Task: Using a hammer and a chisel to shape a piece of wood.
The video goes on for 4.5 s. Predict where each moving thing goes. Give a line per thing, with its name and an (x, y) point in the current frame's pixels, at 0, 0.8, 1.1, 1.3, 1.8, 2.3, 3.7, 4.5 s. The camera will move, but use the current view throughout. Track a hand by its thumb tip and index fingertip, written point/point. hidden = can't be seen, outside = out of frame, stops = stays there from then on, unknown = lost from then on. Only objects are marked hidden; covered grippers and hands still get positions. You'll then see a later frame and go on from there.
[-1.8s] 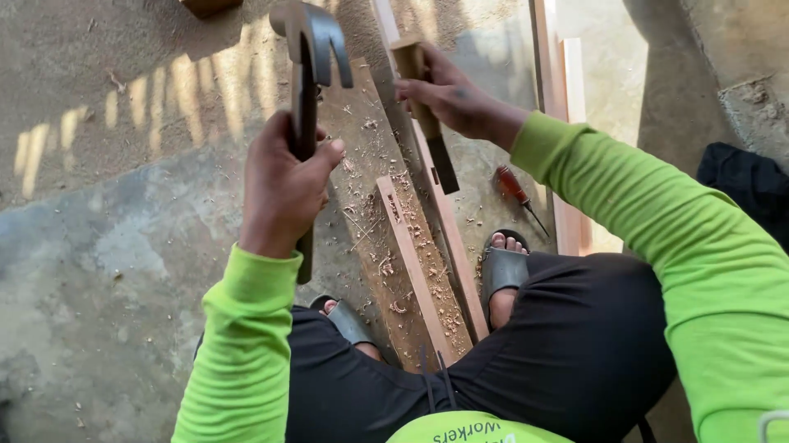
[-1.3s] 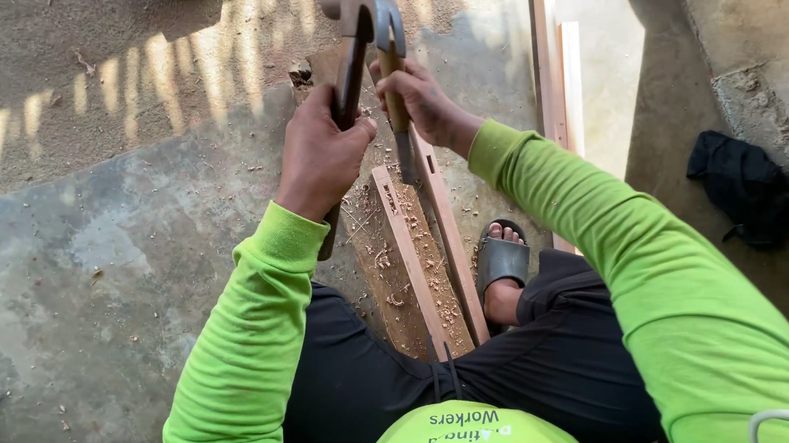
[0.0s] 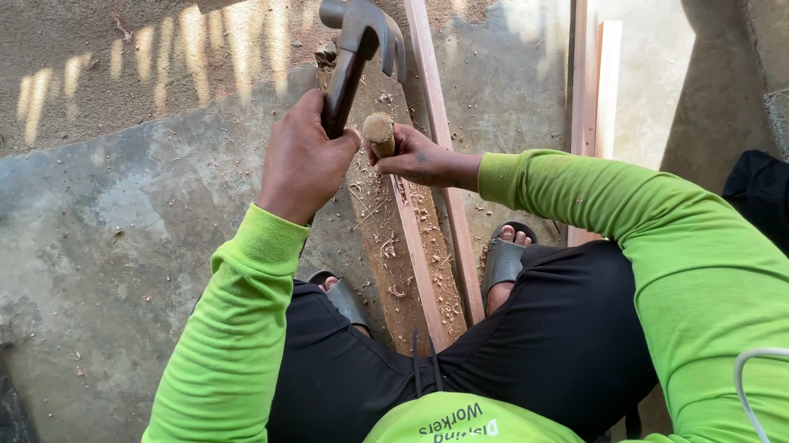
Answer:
claw hammer with dark wooden handle: (338, 105) (334, 105) (334, 106) (334, 104) (350, 104) (350, 104) (368, 107) (368, 109)
chisel with light wooden handle: (383, 145) (369, 138) (364, 142) (373, 127) (429, 123) (423, 145) (439, 171) (433, 174)
left hand: (354, 131)/(333, 127) (350, 135)/(332, 127) (350, 136)/(333, 125) (352, 134)/(332, 129) (361, 135)/(341, 129) (360, 136)/(340, 130) (370, 139)/(354, 124) (369, 139)/(354, 127)
right hand: (375, 172)/(369, 159) (359, 163)/(352, 144) (359, 164)/(342, 141) (375, 153)/(357, 135) (439, 123)/(421, 106) (409, 166)/(406, 146) (422, 189)/(420, 173) (417, 191)/(416, 175)

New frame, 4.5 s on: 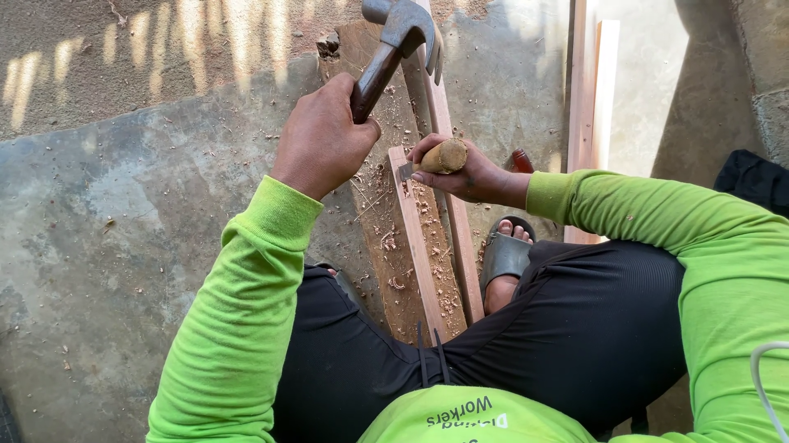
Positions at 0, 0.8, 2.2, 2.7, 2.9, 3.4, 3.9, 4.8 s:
claw hammer with dark wooden handle: (369, 91) (371, 125) (372, 183) (361, 181) (358, 175) (370, 178) (377, 171) (379, 169)
chisel with light wooden handle: (433, 161) (406, 164) hidden hidden hidden (412, 171) (441, 145) (436, 149)
left hand: (369, 123)/(354, 110) (373, 154)/(353, 145) (361, 208)/(348, 190) (351, 202)/(337, 188) (354, 195)/(338, 184) (356, 197)/(344, 183) (363, 197)/(350, 182) (365, 194)/(353, 177)
right hand: (416, 179)/(415, 163) (391, 184)/(389, 163) (397, 183)/(387, 162) (394, 181)/(389, 167) (392, 180)/(386, 159) (392, 180)/(397, 175) (418, 167)/(413, 139) (414, 172)/(411, 152)

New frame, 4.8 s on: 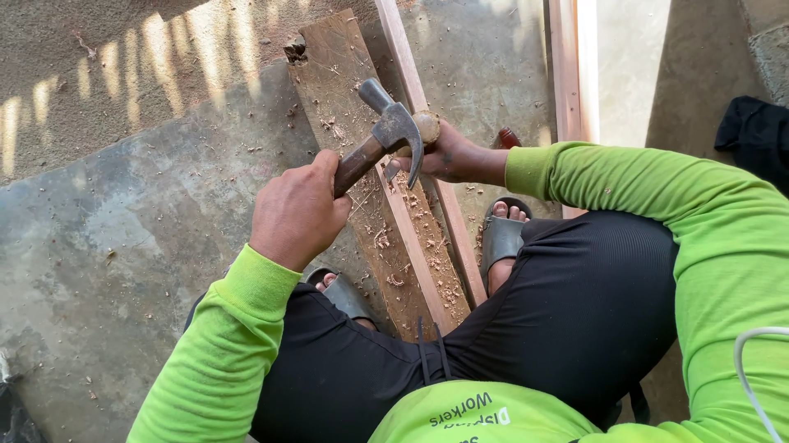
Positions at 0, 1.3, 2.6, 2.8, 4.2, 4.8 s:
claw hammer with dark wooden handle: (353, 169) (349, 171) (352, 181) (344, 171) (351, 174) (355, 186)
chisel with light wooden handle: (415, 138) (396, 163) (395, 169) (415, 141) (407, 171) (419, 159)
right hand: (396, 165)/(391, 144) (382, 186)/(392, 171) (383, 184)/(389, 175) (401, 169)/(394, 134) (399, 197)/(391, 181) (390, 192)/(387, 180)

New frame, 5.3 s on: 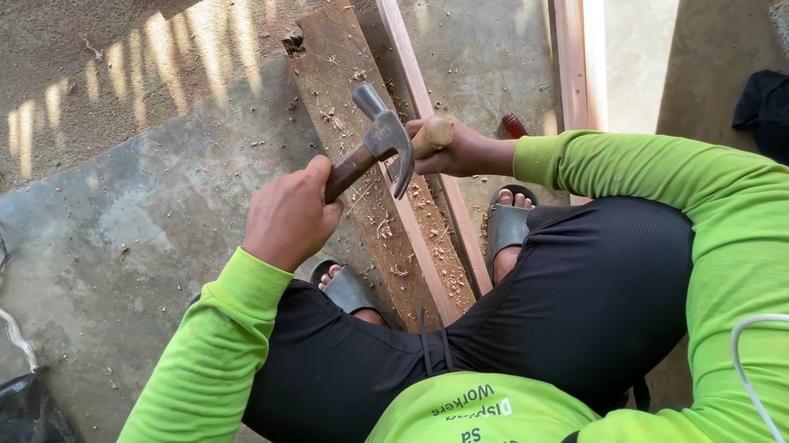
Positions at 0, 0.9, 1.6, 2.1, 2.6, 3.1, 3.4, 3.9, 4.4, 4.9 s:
chisel with light wooden handle: (423, 143) (405, 163) (398, 177) (397, 176) (420, 143) (413, 147) (401, 157) (402, 158) (391, 167) (395, 148)
right hand: (410, 177)/(398, 153) (394, 189)/(393, 171) (388, 189)/(385, 173) (387, 188)/(386, 172) (407, 172)/(402, 151) (393, 171)/(388, 158) (386, 179)/(386, 164) (387, 180)/(393, 162) (381, 182)/(375, 162) (376, 180)/(374, 167)

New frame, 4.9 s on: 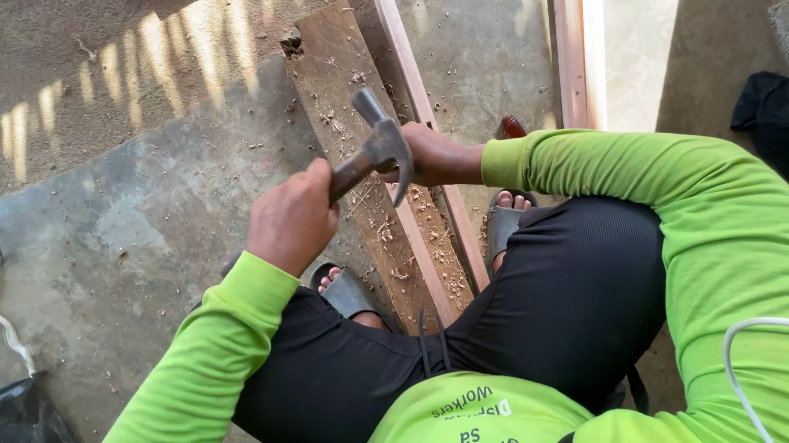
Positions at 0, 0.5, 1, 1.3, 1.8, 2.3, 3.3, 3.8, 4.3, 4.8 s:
claw hammer with dark wooden handle: (345, 176) (333, 157) (339, 144) (329, 136) (329, 120) (331, 123) (333, 122) (334, 123) stops
chisel with light wooden handle: (398, 149) (402, 130) (408, 130) (408, 104) (403, 122) (399, 123) (369, 158) (369, 156) (375, 152) (377, 152)
left hand: (333, 200)/(319, 187) (329, 187)/(311, 172) (332, 175)/(317, 158) (326, 169)/(311, 155) (331, 155)/(313, 142) (331, 162)/(314, 144) (331, 162)/(316, 148) stops
right hand: (380, 181)/(378, 168) (383, 165)/(386, 152) (391, 163)/(388, 144) (402, 123)/(402, 106) (383, 149)/(390, 129) (389, 151)/(380, 134) (368, 183)/(361, 162) (365, 182)/(359, 160) (371, 178)/(365, 159) (373, 178)/(367, 161)

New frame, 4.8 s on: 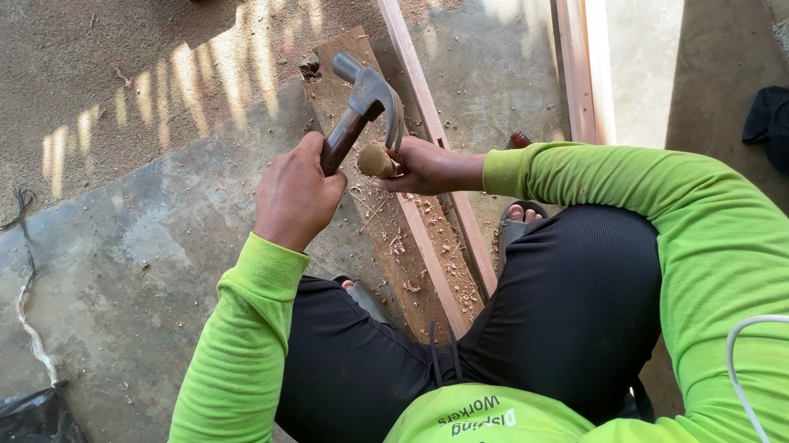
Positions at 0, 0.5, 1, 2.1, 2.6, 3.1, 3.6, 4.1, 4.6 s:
claw hammer with dark wooden handle: (341, 138) (345, 139) (345, 142) (349, 181) (343, 180) (348, 184) (355, 188) (361, 181) (360, 177)
chisel with light wooden handle: (380, 162) (382, 163) (382, 163) hidden hidden hidden hidden (403, 161) (401, 153)
left hand: (337, 174)/(322, 163) (339, 177)/(325, 163) (339, 179)/(327, 164) (345, 204)/(330, 193) (334, 201)/(322, 194) (338, 202)/(325, 195) (344, 205)/(334, 193) (343, 195)/(336, 186) (346, 198)/(340, 186)
right hand: (376, 187)/(370, 171) (376, 187)/(368, 168) (376, 189)/(368, 168) (386, 189)/(383, 173) (387, 191)/(393, 180) (385, 185)/(386, 176) (395, 192)/(382, 169) (395, 190)/(385, 172) (392, 175)/(395, 162)

